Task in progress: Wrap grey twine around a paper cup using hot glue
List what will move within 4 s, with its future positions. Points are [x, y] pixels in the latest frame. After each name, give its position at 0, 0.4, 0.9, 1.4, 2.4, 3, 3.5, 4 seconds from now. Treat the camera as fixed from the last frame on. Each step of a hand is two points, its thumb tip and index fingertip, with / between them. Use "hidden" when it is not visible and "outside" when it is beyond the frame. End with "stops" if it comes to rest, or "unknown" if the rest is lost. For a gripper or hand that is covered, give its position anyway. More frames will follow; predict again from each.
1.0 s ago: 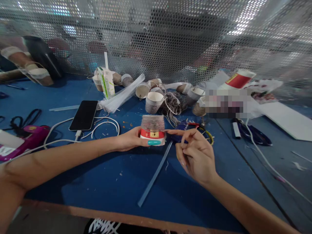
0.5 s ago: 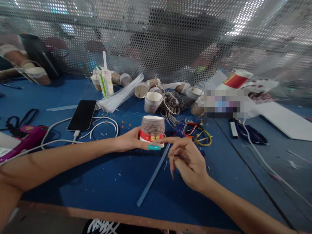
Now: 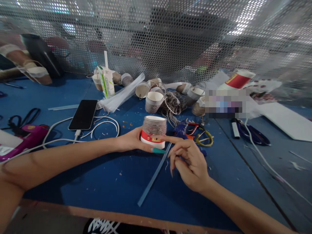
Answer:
red and white paper cup wrapped in grey twine: [154, 131] [154, 131] [155, 131] [154, 130] [151, 130] [149, 127] [149, 124] [148, 122]
left hand: [158, 152]/[162, 135] [159, 151]/[163, 134] [160, 150]/[162, 135] [159, 150]/[160, 132] [153, 149]/[160, 133] [150, 145]/[159, 132] [146, 134]/[157, 133] [145, 124]/[155, 129]
right hand: [174, 153]/[174, 153] [174, 155]/[170, 157] [175, 158]/[168, 160] [172, 159]/[162, 159] [175, 154]/[177, 152] [181, 151]/[181, 153] [183, 143]/[193, 134] [176, 159]/[179, 150]

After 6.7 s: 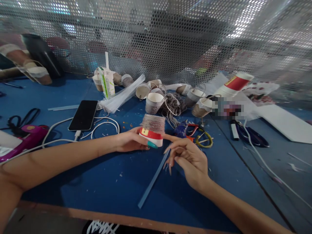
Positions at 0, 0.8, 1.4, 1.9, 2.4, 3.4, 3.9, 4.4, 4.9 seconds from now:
left hand: [151, 143]/[158, 134] [149, 143]/[156, 133] [145, 142]/[156, 133] [157, 149]/[159, 133] [157, 148]/[160, 135] [159, 144]/[146, 127] [156, 144]/[145, 127] [156, 145]/[149, 129] [149, 139]/[156, 128]
right hand: [175, 157]/[171, 152] [182, 150]/[183, 149] [179, 154]/[181, 148] [175, 158]/[174, 158] [174, 156]/[167, 158] [173, 159]/[165, 161] [171, 160]/[160, 159] [171, 158]/[161, 159] [176, 154]/[167, 155]

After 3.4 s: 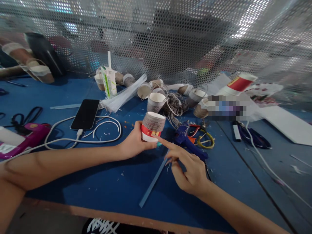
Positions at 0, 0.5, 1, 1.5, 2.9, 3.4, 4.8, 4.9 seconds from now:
left hand: [160, 144]/[148, 127] [157, 144]/[147, 126] [157, 145]/[150, 128] [151, 139]/[157, 128] [156, 141]/[159, 133] [154, 140]/[159, 133] [150, 138]/[160, 132] [150, 137]/[160, 131]
right hand: [175, 159]/[167, 161] [173, 160]/[161, 159] [173, 158]/[163, 158] [178, 154]/[169, 155] [174, 158]/[163, 158] [174, 158]/[163, 157] [182, 153]/[176, 158] [182, 152]/[176, 159]

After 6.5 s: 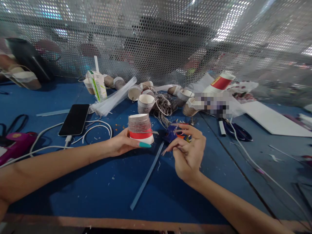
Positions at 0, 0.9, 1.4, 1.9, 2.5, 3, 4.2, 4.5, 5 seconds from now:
blue hot glue gun with glue stick: [172, 136] [173, 136] [173, 137] [172, 135] [194, 121] hidden [178, 152] [177, 153] [179, 154]
left hand: [143, 146]/[149, 131] [144, 139]/[145, 127] [144, 138]/[145, 129] [144, 137]/[145, 129] [144, 137]/[145, 128] [142, 137]/[145, 131] [146, 140]/[148, 129] [147, 141]/[148, 131] [147, 142]/[149, 131]
right hand: [174, 146]/[175, 137] [173, 139]/[183, 138] [179, 147]/[184, 144] [179, 144]/[178, 136] [185, 130]/[188, 127] unknown

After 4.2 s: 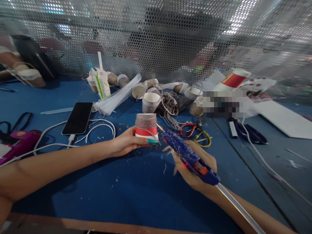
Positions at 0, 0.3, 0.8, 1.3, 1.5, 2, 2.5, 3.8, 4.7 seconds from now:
blue hot glue gun with glue stick: [188, 156] [186, 156] [188, 158] [188, 160] [186, 159] [187, 161] [188, 160] [189, 157] [179, 136]
left hand: [152, 142]/[153, 129] [153, 142]/[154, 131] [153, 144]/[154, 132] [153, 145]/[155, 132] [153, 145]/[155, 133] [154, 146]/[155, 133] [153, 145]/[154, 132] [146, 143]/[153, 130] [145, 140]/[152, 130]
right hand: [173, 152]/[173, 155] [173, 153]/[174, 155] [174, 155]/[174, 157] [174, 154]/[178, 163] [173, 154]/[176, 161] [174, 156]/[177, 163] [176, 155]/[180, 162] [175, 151]/[183, 162] [181, 143]/[182, 138]

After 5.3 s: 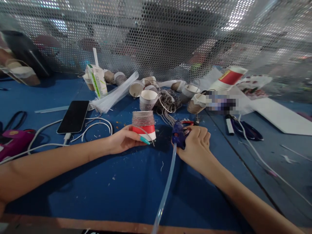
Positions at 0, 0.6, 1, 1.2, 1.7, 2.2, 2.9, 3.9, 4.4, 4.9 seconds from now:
blue hot glue gun with glue stick: [179, 135] [172, 137] [171, 133] [171, 133] [171, 133] [171, 133] [171, 133] [173, 139] [174, 140] [190, 124]
left hand: [143, 140]/[151, 129] [143, 139]/[152, 129] [147, 140]/[153, 131] [147, 140]/[154, 131] [150, 145]/[155, 132] [151, 145]/[156, 130] [152, 147]/[154, 129] [150, 145]/[154, 129] [149, 149]/[153, 131] [149, 147]/[152, 129]
right hand: [173, 141]/[185, 128] [178, 140]/[187, 129] [177, 166]/[178, 150] [174, 173]/[170, 164] [173, 167]/[169, 162] [189, 139]/[188, 148] [180, 144]/[179, 156] [175, 145]/[178, 132] [171, 147]/[179, 132] [180, 131]/[197, 121]

